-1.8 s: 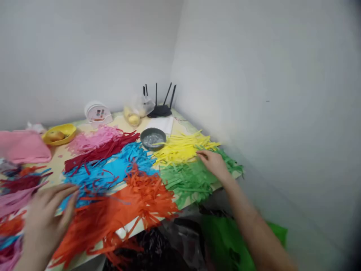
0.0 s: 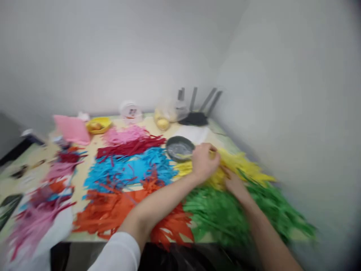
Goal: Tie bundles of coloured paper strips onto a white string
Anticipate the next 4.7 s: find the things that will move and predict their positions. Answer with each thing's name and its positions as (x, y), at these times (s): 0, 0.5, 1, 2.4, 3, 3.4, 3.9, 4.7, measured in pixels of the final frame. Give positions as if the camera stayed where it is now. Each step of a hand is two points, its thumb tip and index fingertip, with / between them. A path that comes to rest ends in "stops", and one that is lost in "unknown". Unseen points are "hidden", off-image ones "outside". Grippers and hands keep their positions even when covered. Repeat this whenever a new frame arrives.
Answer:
yellow paper strip bundle: (219, 167) (163, 172) (98, 177) (106, 192) (109, 188) (108, 189) (108, 184) (110, 185)

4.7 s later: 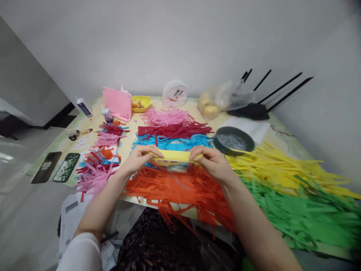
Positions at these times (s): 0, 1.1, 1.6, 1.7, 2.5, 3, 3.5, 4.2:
left hand: (155, 156)/(162, 158) (165, 154)/(159, 152) (161, 152)/(164, 150) (160, 152)/(162, 152) (165, 153)/(163, 153) (163, 155)/(165, 155) (173, 164)/(174, 164) (162, 156)/(173, 154)
right hand: (192, 156)/(190, 161) (183, 154)/(185, 157) (186, 152)/(183, 150) (187, 153)/(184, 151) (185, 153)/(183, 152) (187, 152)/(184, 154) (187, 164)/(178, 170) (172, 160)/(172, 160)

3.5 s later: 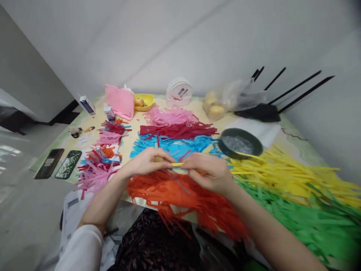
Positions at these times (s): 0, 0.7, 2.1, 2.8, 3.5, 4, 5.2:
yellow paper strip bundle: (177, 164) (174, 158) (170, 150) (177, 161) (172, 168) (173, 171) (169, 171)
small clear plastic ring: hidden hidden hidden (183, 153) (176, 157) (178, 159) hidden
left hand: (174, 166)/(175, 167) (163, 157)/(174, 155) (157, 137)/(158, 136) (177, 153)/(176, 155) (175, 158)/(176, 160) stops
right hand: (188, 167)/(178, 173) (173, 162)/(173, 162) (229, 135)/(232, 133) (188, 154)/(185, 152) (178, 155)/(177, 161) stops

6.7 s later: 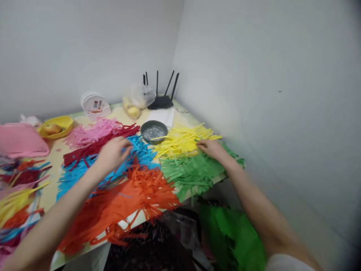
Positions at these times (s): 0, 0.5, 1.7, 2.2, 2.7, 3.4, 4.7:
yellow paper strip bundle: hidden (191, 139) (183, 135) (107, 130) (85, 180) (87, 178) (91, 190)
left hand: (131, 149)/(132, 150) (189, 147)/(188, 145) (173, 128)/(173, 130) (87, 141)/(90, 143) (72, 197)/(75, 189) (82, 188)/(86, 169) (71, 215)/(85, 193)
right hand: (199, 145)/(196, 145) (193, 146)/(194, 145) (180, 137)/(181, 133) (181, 138)/(181, 139) (100, 179)/(87, 179) (92, 174)/(100, 180) (100, 181)/(108, 183)

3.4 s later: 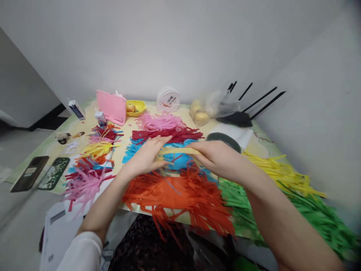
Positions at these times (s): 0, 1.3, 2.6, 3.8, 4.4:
yellow paper strip bundle: (174, 152) (175, 163) (181, 161) (179, 158) (178, 164)
left hand: (162, 157)/(169, 144) (162, 173)/(174, 162) (174, 162)/(160, 161) (167, 158)/(167, 152) (169, 161)/(165, 162)
right hand: (191, 151)/(189, 159) (182, 160)/(185, 165) (192, 160)/(199, 163) (195, 161)/(195, 163) (190, 165)/(188, 163)

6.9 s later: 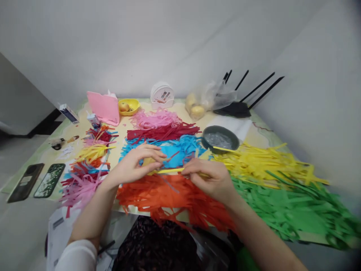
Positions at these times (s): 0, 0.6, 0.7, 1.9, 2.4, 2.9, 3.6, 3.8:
yellow paper strip bundle: (170, 171) (171, 169) (170, 171) (161, 164) (159, 169) (158, 171) (153, 178) (156, 181)
small clear plastic ring: hidden hidden hidden hidden (218, 130) (165, 162) stops
left hand: (162, 168)/(165, 170) (162, 168)/(169, 169) (161, 171)/(169, 172) (163, 150)/(162, 150) (162, 152)/(161, 152) (162, 161)/(161, 161) (162, 164)/(158, 165) (162, 164)/(160, 164)
right hand: (191, 171)/(183, 177) (178, 168)/(171, 167) (172, 175)/(170, 178) (207, 140)/(209, 137) (215, 132)/(213, 132) (166, 161)/(165, 159) (163, 161)/(162, 163) (165, 160)/(164, 163)

